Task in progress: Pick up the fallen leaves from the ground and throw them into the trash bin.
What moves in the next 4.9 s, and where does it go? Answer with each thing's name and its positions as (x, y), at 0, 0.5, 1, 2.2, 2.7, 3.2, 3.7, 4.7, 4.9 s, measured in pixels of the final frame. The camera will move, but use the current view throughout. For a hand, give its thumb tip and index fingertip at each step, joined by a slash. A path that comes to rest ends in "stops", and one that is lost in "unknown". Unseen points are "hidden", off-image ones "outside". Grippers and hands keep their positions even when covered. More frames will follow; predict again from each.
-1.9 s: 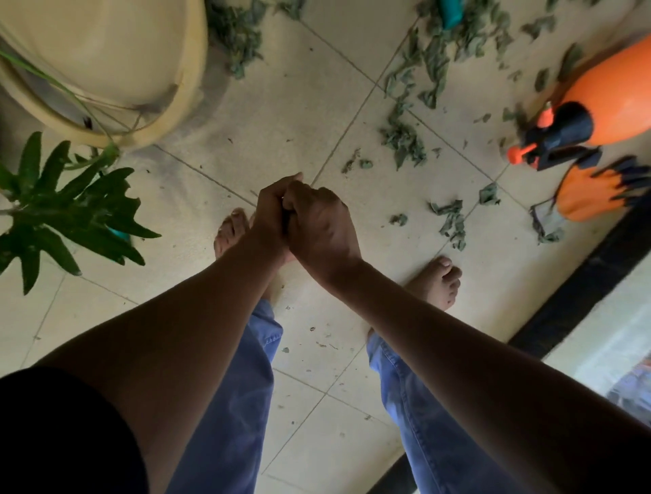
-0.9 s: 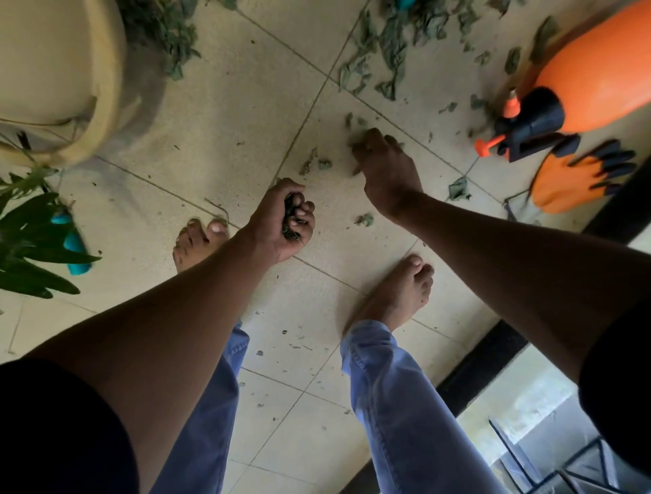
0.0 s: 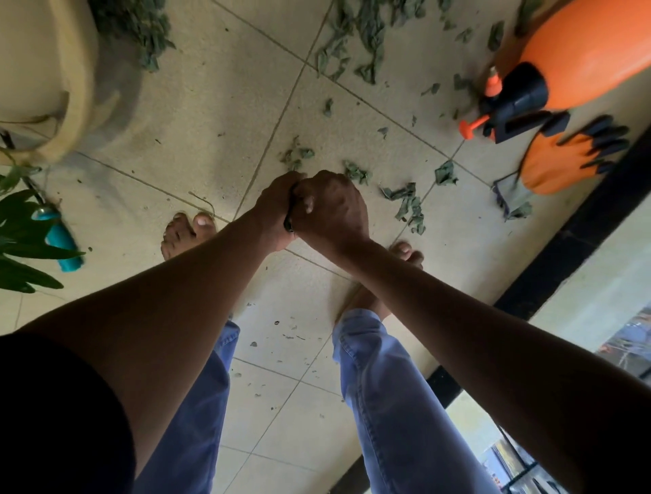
bunch of dried green leaves: (291, 212) (289, 223) (275, 239) (244, 238) (269, 245) (319, 247) (347, 236) (355, 222) (349, 217)
left hand: (308, 186)/(305, 194) (300, 200)/(294, 209) (290, 215)/(282, 225) (256, 211)/(247, 224) (295, 219)/(293, 224) (338, 222)/(336, 238) (360, 217)/(357, 224) (365, 199)/(374, 209) (359, 185)/(375, 204)
right hand: (309, 202)/(299, 206) (360, 200)/(340, 184) (352, 221)/(352, 202) (273, 175)/(265, 178) (282, 229)/(270, 230) (339, 237)/(336, 227) (419, 242)/(396, 191) (376, 214)/(356, 208) (364, 208)/(350, 207)

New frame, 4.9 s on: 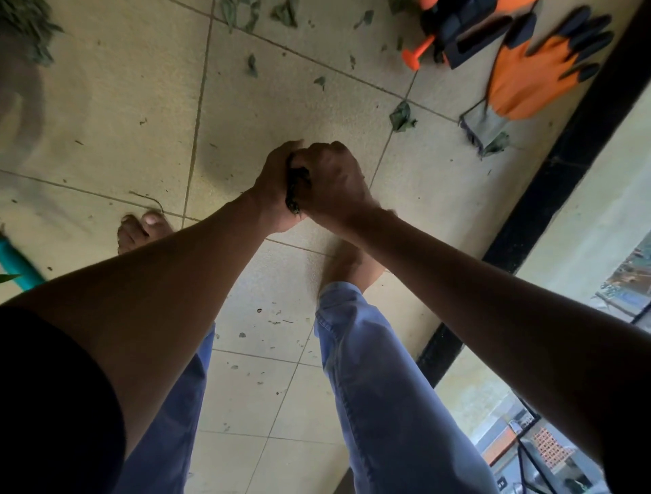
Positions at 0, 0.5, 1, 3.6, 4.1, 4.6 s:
bunch of dried green leaves: (295, 185) (315, 186) (327, 183) (373, 201) (365, 203) (337, 208)
orange and black gardening glove: (533, 77) (533, 77) (533, 77) (541, 42) (390, 121) (390, 121)
left hand: (302, 147)/(320, 165) (330, 161)/(329, 167) (342, 157)/(339, 168) (396, 180)/(392, 194) (386, 181)/(383, 195) (359, 184)/(356, 197)
right hand: (306, 171)/(293, 174) (333, 169)/(327, 166) (410, 133)/(401, 103) (528, 79)/(520, 77) (453, 99)/(484, 101) (444, 125)/(442, 127)

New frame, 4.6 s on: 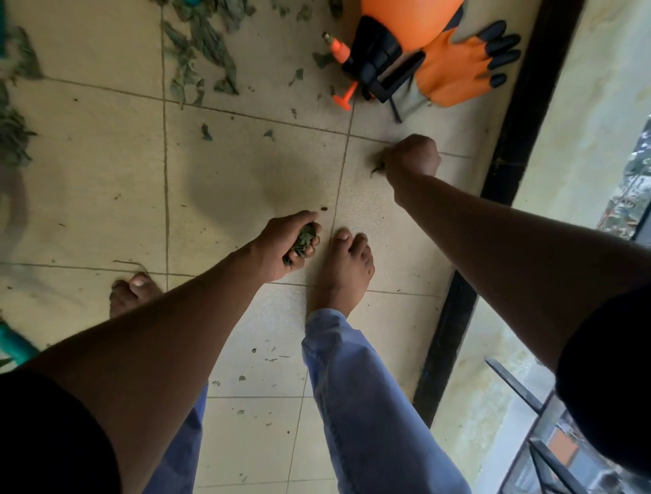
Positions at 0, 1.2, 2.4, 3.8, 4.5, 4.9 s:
bunch of dried green leaves: (301, 242) (220, 273) (98, 207) (95, 165) (149, 144) (131, 153)
left hand: (318, 217)/(316, 230) (239, 207)/(245, 223) (131, 155)/(96, 175) (115, 127)/(97, 130) (155, 108)/(149, 119) (135, 118)/(129, 132)
right hand: (388, 150)/(388, 152) (230, 240)/(200, 241) (176, 143)/(187, 164) (200, 65)/(203, 27) (169, 47)/outside (149, 47)/(140, 42)

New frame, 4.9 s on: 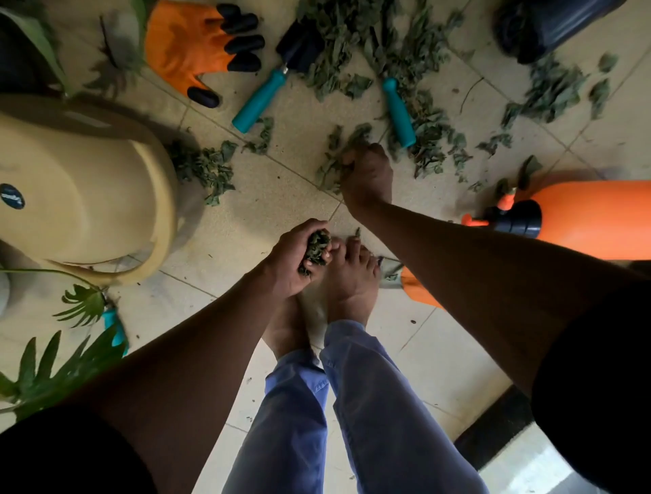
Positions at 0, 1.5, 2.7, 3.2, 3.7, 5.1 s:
bunch of dried green leaves: (315, 251) (273, 248) (265, 252) (243, 258) (234, 248) (245, 270)
left hand: (329, 224)/(324, 236) (284, 200)/(283, 224) (269, 233)/(271, 238) (244, 225)/(254, 238) (242, 226)/(241, 237) (249, 247)/(252, 261)
right hand: (357, 169)/(349, 159) (284, 234)/(276, 218) (266, 222)/(263, 212) (242, 242)/(238, 245) (228, 197)/(222, 144) (277, 211)/(248, 167)

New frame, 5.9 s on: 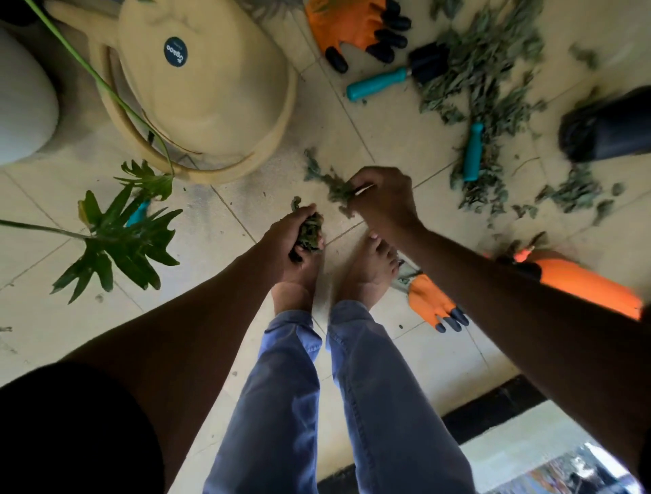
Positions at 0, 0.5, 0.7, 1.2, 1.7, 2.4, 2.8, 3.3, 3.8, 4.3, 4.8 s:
bunch of dried green leaves: (308, 233) (308, 220) (308, 208) (294, 224) (285, 237) (288, 242) (288, 236) (250, 186) outside outside outside
left hand: (316, 214)/(317, 225) (318, 187)/(327, 215) (317, 192)/(319, 207) (307, 200)/(301, 210) (295, 213)/(289, 225) (303, 222)/(299, 232) (289, 210)/(296, 218) (42, 112)/(29, 113) unknown
right hand: (349, 205)/(346, 193) (318, 218)/(310, 209) (308, 233)/(303, 214) (341, 193)/(319, 153) (338, 204)/(330, 179) (346, 210)/(331, 206) (312, 221)/(302, 210) outside unknown

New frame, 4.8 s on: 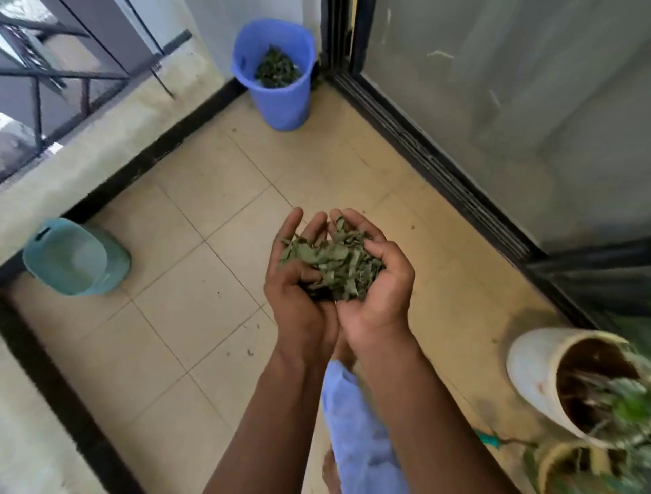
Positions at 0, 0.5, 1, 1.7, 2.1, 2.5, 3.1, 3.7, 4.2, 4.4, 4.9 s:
bunch of dried green leaves: (336, 263) (280, 101) (264, 36) (280, 69) (280, 69) hidden hidden hidden hidden hidden hidden
left hand: (321, 273)/(310, 217) (199, 13)/(238, 21) (261, 70)/(279, 90) (299, 37)/(308, 47) (432, 177)/(442, 186) (579, 434)/(581, 447) outside outside outside outside outside
right hand: (362, 243)/(342, 214) (278, 6)/(266, 6) outside (349, 38)/(332, 47) (492, 197)/(472, 192) (598, 486)/(594, 464) outside outside outside outside outside

